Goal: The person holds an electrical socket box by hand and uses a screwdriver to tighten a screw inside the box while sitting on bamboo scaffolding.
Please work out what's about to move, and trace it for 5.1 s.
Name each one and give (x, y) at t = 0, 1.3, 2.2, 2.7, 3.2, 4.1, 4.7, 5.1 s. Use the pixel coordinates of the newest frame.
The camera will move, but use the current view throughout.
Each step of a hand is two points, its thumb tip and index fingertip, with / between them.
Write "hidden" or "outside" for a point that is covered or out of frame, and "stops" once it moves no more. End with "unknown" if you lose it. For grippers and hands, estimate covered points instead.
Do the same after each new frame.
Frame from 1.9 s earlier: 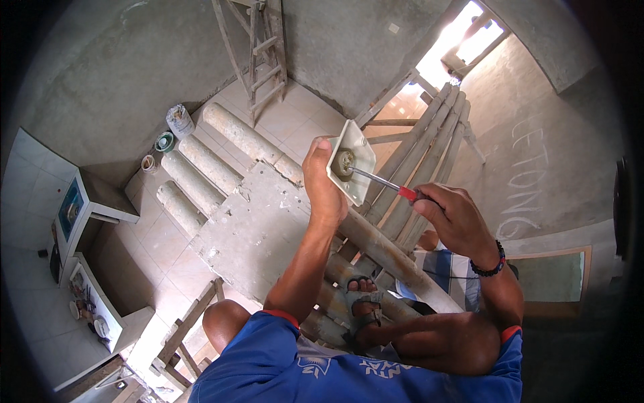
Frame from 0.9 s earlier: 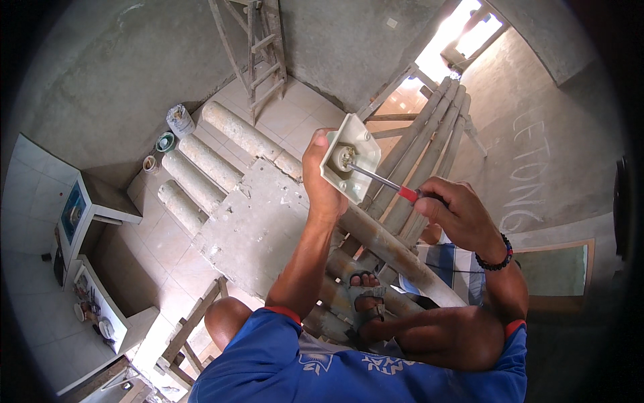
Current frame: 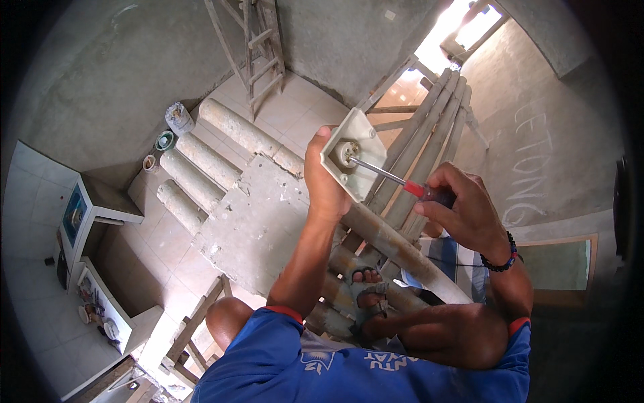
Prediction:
left hand: (318, 129)/(347, 127) (315, 129)/(341, 127) (304, 135)/(337, 119) (311, 132)/(341, 120) (312, 130)/(340, 124) (319, 132)/(341, 127) (323, 135)/(348, 131) (307, 130)/(342, 120)
right hand: (421, 209)/(438, 193) (421, 206)/(433, 194) (425, 196)/(432, 186) (425, 197)/(431, 189) (429, 194)/(431, 193) (425, 211)/(432, 195) (432, 196)/(429, 216) (433, 192)/(420, 213)

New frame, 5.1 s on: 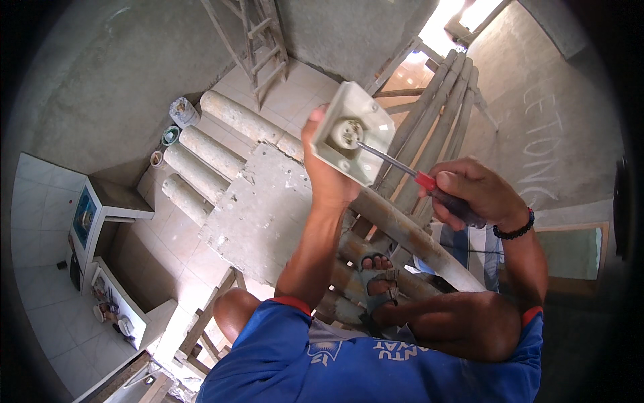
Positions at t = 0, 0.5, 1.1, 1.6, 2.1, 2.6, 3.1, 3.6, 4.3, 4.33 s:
cream square socket box: (352, 134) (352, 132) (372, 141) (374, 143) (364, 138) (360, 137) (365, 145) (381, 163) (242, 130) (242, 130)
red-collared screwdriver: (424, 179) (451, 134) (414, 115) (418, 115) (410, 128) (405, 131) (407, 131) (414, 140) (426, 286) (423, 295)
left hand: (304, 113)/(341, 101) (303, 112)/(338, 100) (346, 122)/(363, 116) (358, 131)/(360, 119) (328, 121)/(351, 114) (336, 122)/(350, 116) (345, 133)/(351, 118) (383, 168)/(363, 128) (197, 136)/(213, 105) (194, 137)/(209, 106)
right hand: (442, 174)/(429, 197) (434, 157)/(439, 157) (391, 142)/(392, 145) (394, 141)/(398, 153) (389, 156)/(388, 162) (383, 158)/(383, 168) (386, 158)/(383, 171) (395, 168)/(390, 182) (431, 300)/(432, 296) (432, 306)/(432, 302)

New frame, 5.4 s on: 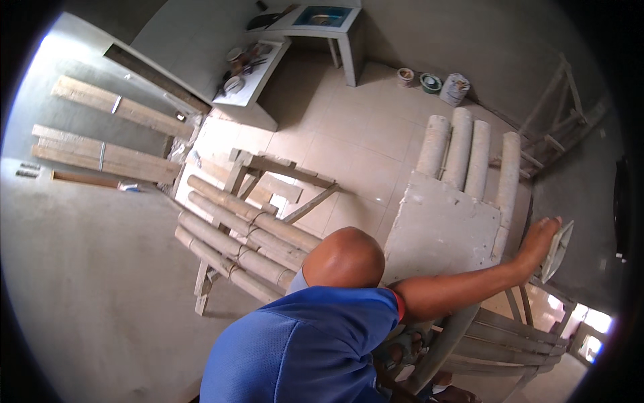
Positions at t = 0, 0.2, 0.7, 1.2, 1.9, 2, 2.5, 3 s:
cream square socket box: (556, 251) (560, 243) (555, 107) (199, 201) (205, 241) (204, 233) (210, 200) (210, 197)
red-collared screwdriver: hidden hidden hidden hidden (451, 345) (453, 340) (442, 325) (442, 319)
left hand: (554, 216)/(555, 232) (553, 205)/(555, 218) (539, 68)/(537, 81) (189, 185)/(194, 187) (203, 236)/(194, 238) (203, 230)/(193, 233) (211, 196)/(198, 200) (209, 189)/(196, 198)
right hand: outside outside/(429, 398) (434, 399)/(435, 395) (442, 395)/(442, 391) (440, 355)/(442, 356) (442, 348)/(445, 349) (439, 326)/(439, 329) (437, 320)/(438, 323)

